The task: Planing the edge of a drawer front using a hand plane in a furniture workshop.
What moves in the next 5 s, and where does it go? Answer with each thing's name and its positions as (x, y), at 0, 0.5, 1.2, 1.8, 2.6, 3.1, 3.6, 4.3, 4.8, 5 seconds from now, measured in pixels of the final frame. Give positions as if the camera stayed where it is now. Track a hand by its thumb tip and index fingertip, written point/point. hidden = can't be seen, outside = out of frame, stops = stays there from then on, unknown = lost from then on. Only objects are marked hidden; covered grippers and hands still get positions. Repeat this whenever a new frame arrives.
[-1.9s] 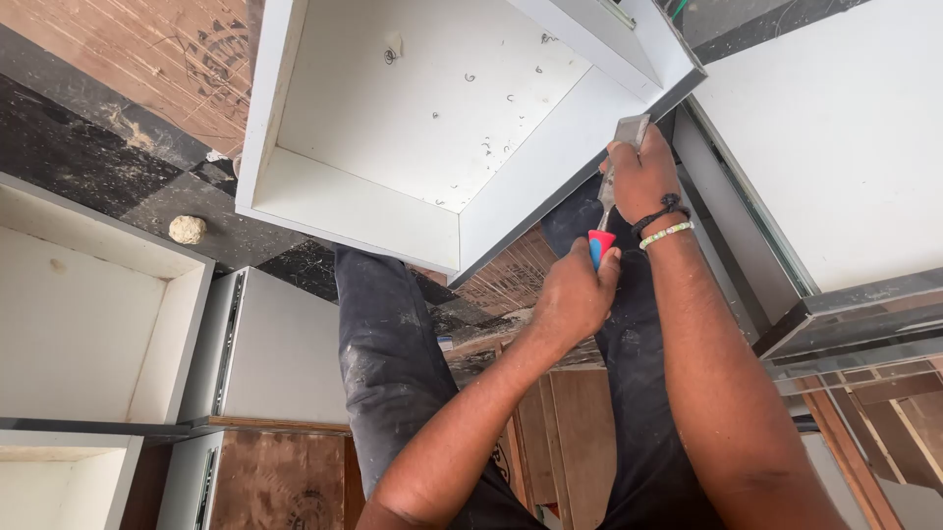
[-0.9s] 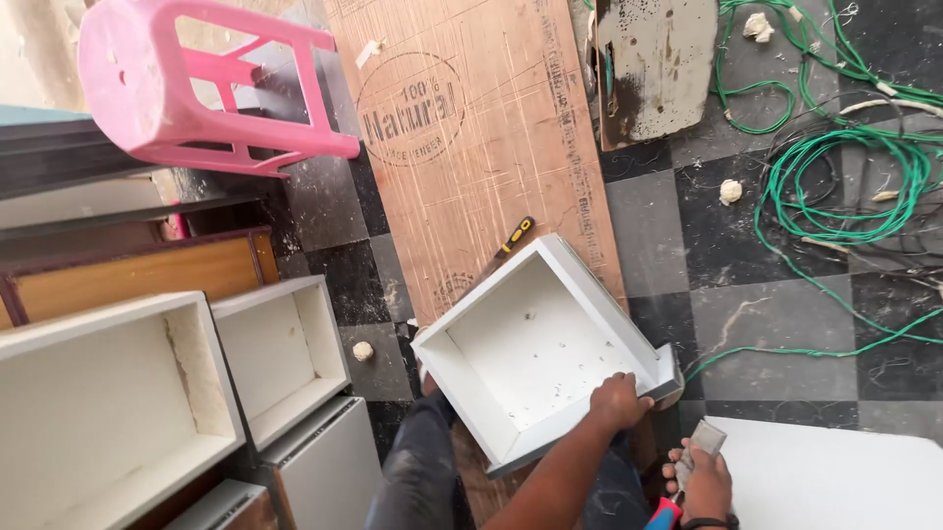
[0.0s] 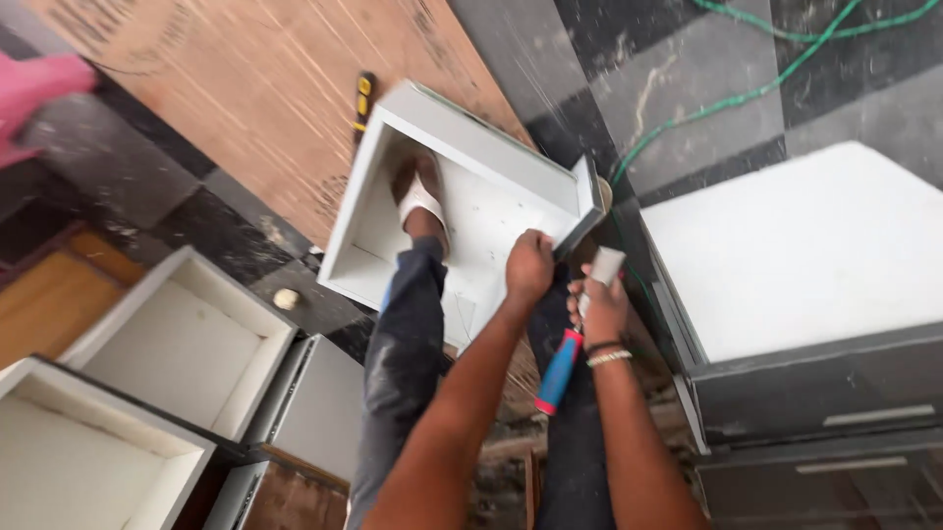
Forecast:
chisel with blue and red handle: (576, 330) (539, 298) (543, 300) (544, 302) (548, 305) (549, 298) (553, 298) (559, 302) (564, 298) (569, 299)
left hand: (547, 236)/(544, 239) (537, 322)/(528, 337) (541, 318)/(535, 340) (541, 318)/(537, 336) (544, 321)/(530, 338) (549, 319)/(539, 341) (553, 317)/(540, 333) (557, 321)/(547, 339) (565, 317)/(552, 338) (571, 321)/(559, 342)
right hand: (589, 279)/(589, 268) (547, 261)/(548, 251) (561, 250)/(564, 244) (562, 254)/(564, 252) (572, 254)/(582, 253) (564, 246)/(570, 251) (567, 244)/(570, 247) (569, 243)/(578, 243) (573, 236)/(580, 240) (575, 238)/(582, 242)

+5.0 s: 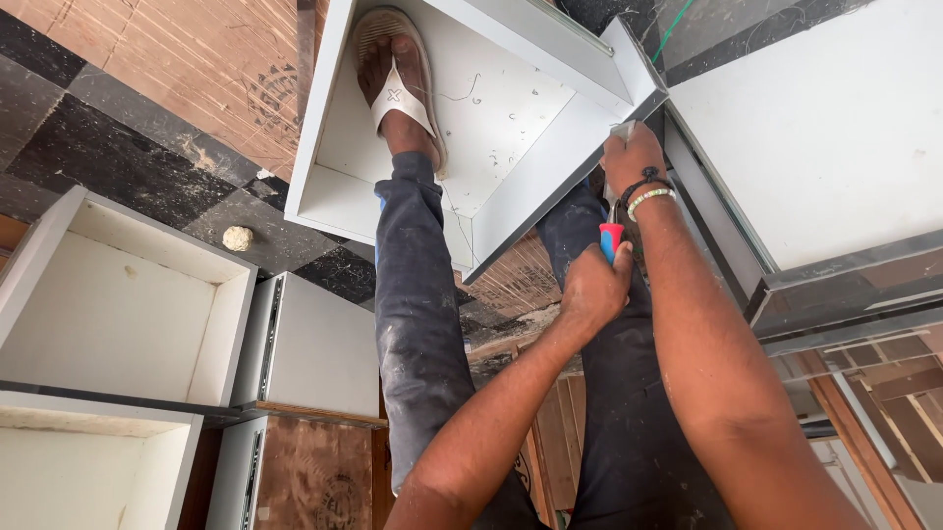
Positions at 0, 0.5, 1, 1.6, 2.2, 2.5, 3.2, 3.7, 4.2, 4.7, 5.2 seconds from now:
chisel with blue and red handle: (613, 216) (608, 217) (612, 215) (616, 217) (620, 214) (622, 206) (623, 208) (645, 235) (638, 228) (614, 206) (582, 204)
left hand: (629, 247)/(607, 269) (623, 243)/(605, 265) (631, 242)/(611, 267) (634, 247)/(614, 269) (639, 240)/(621, 266) (647, 234)/(629, 264) (643, 235)/(624, 260) (603, 183)/(598, 186) (622, 118)/(616, 117) (612, 205)/(615, 228) (587, 222)/(567, 238)
right hand: (614, 138)/(618, 142) (620, 141)/(616, 137) (615, 136)/(619, 140) (617, 140)/(617, 140) (620, 132)/(625, 136) (617, 131)/(621, 144) (622, 123)/(621, 126) (666, 150)/(654, 143) (664, 152)/(650, 151) (627, 136)/(621, 128) (615, 139)/(614, 128)

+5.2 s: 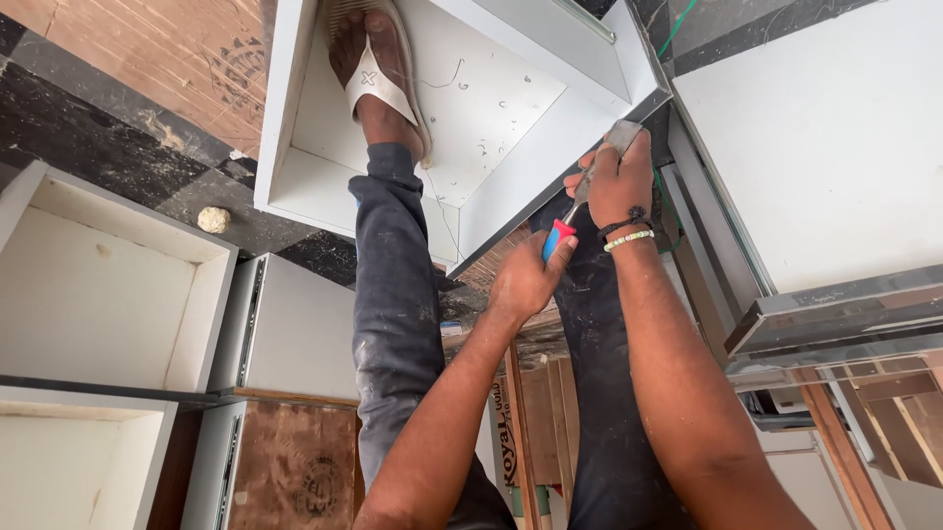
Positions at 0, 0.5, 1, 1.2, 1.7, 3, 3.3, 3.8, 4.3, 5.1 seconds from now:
chisel with blue and red handle: (569, 216) (577, 216) (600, 214) (590, 216) (605, 219) (606, 213) (614, 212) (630, 199) (628, 234) (645, 244)
left hand: (573, 238)/(552, 251) (585, 237)/(563, 257) (612, 238)/(586, 262) (599, 244)/(578, 256) (621, 239)/(598, 264) (617, 235)/(600, 254) (630, 236)/(610, 261) (642, 225)/(620, 249) (643, 115)/(607, 115) (699, 117)/(686, 78)
right hand: (609, 148)/(609, 134) (611, 138)/(611, 131) (615, 134)/(613, 132) (621, 143)/(619, 129) (625, 132)/(625, 129) (630, 132)/(629, 125) (634, 124)/(636, 120) (648, 116)/(643, 109) (676, 163)/(658, 158) (684, 170)/(667, 168)

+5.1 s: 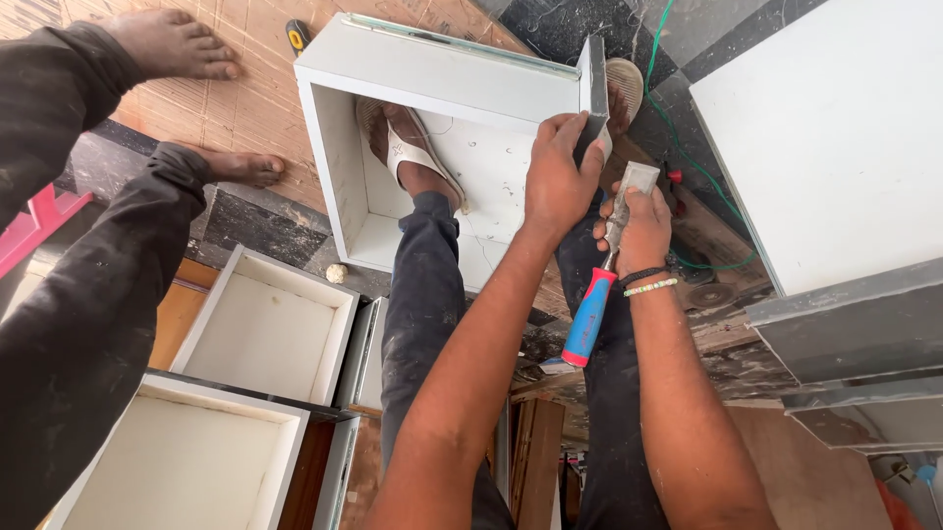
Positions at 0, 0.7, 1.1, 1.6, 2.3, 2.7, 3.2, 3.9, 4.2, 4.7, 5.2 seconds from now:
chisel with blue and red handle: (609, 264) (533, 238) (532, 234) (542, 241) (548, 236) (548, 233) (553, 234) (554, 228) (555, 218) (557, 226) (556, 214)
left hand: (598, 143)/(581, 113) (529, 260)/(526, 278) (531, 258)/(526, 280) (542, 262)/(538, 287) (547, 260)/(546, 285) (550, 256)/(547, 286) (556, 256)/(552, 279) (553, 251)/(550, 279) (556, 241)/(552, 265) (556, 248)/(556, 275) (558, 236)/(556, 265)
right hand: (631, 189)/(619, 189) (552, 185)/(559, 171) (552, 175)/(558, 163) (554, 169)/(556, 162) (556, 166)/(562, 163) (554, 159)/(560, 152) (554, 151)/(557, 144) (562, 153)/(569, 148) (559, 147)/(566, 137) (562, 146)/(570, 139) (555, 132)/(561, 140)

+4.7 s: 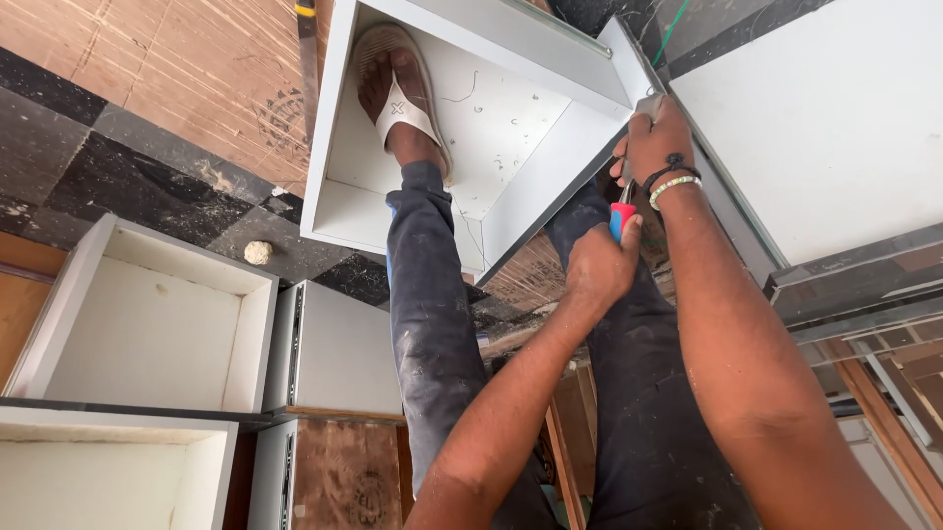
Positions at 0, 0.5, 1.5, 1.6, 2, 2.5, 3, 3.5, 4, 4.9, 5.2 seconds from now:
chisel with blue and red handle: (626, 197) (626, 185) (657, 258) (657, 264) (658, 264) (652, 266) (625, 245) (668, 343) (631, 396) (651, 498) outside
white drawer with dark grey front: (477, 118) (477, 118) (456, 120) (449, 123) (433, 119) (450, 112) (454, 119) stops
left hand: (638, 219)/(615, 247) (640, 207)/(613, 237) (670, 101)/(654, 102) (673, 96)/(660, 90) (672, 85)/(668, 81) (663, 132)/(661, 104) (638, 243)/(627, 258) (691, 393)/(658, 353) (642, 519)/(618, 460) (374, 446)/(371, 434) (420, 504)/(418, 491)
right hand: (641, 117)/(639, 111) (638, 101)/(633, 111) (675, 187)/(663, 196) (673, 193)/(659, 203) (670, 196)/(657, 206) (662, 201)/(650, 209) (661, 185)/(650, 169) (769, 237)/(748, 230) (620, 369)/(613, 375) (633, 504)/(636, 474) outside

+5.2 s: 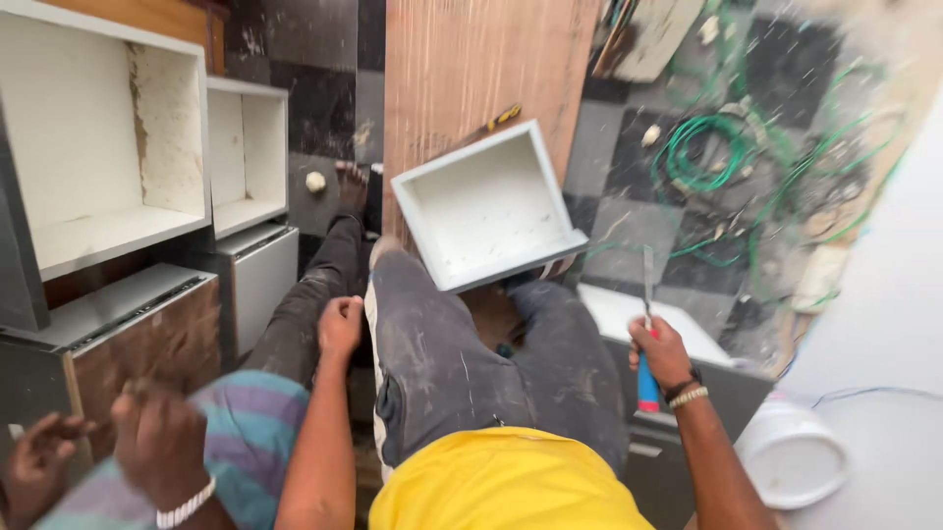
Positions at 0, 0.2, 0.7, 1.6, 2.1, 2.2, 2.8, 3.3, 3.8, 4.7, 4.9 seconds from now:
chisel with blue and red handle: (648, 330) (753, 376) (735, 376) (657, 208) (591, 86) (573, 73) (559, 94) (557, 102) (543, 105) stops
white drawer with dark grey front: (486, 209) (486, 209) (486, 209) (486, 209) (486, 209) (486, 209) (478, 207) (470, 196) stops
left hand: (360, 302)/(355, 304) (396, 294)/(401, 306) (436, 278)/(429, 275) (351, 182)/(350, 179) (453, 200)/(441, 206) (478, 182)/(465, 185) (506, 131)/(501, 127) (554, 98)/(574, 102) (540, 103)/(558, 114) stops
right hand: (631, 331)/(632, 330) (730, 367)/(730, 368) (727, 363)/(714, 363) (650, 226)/(643, 200) (607, 97)/(606, 95) (589, 83)/(584, 85) (573, 97)/(566, 92) (570, 90)/(555, 88) (552, 94)/(541, 92) (555, 93)/(540, 91) (563, 96)/(550, 96)

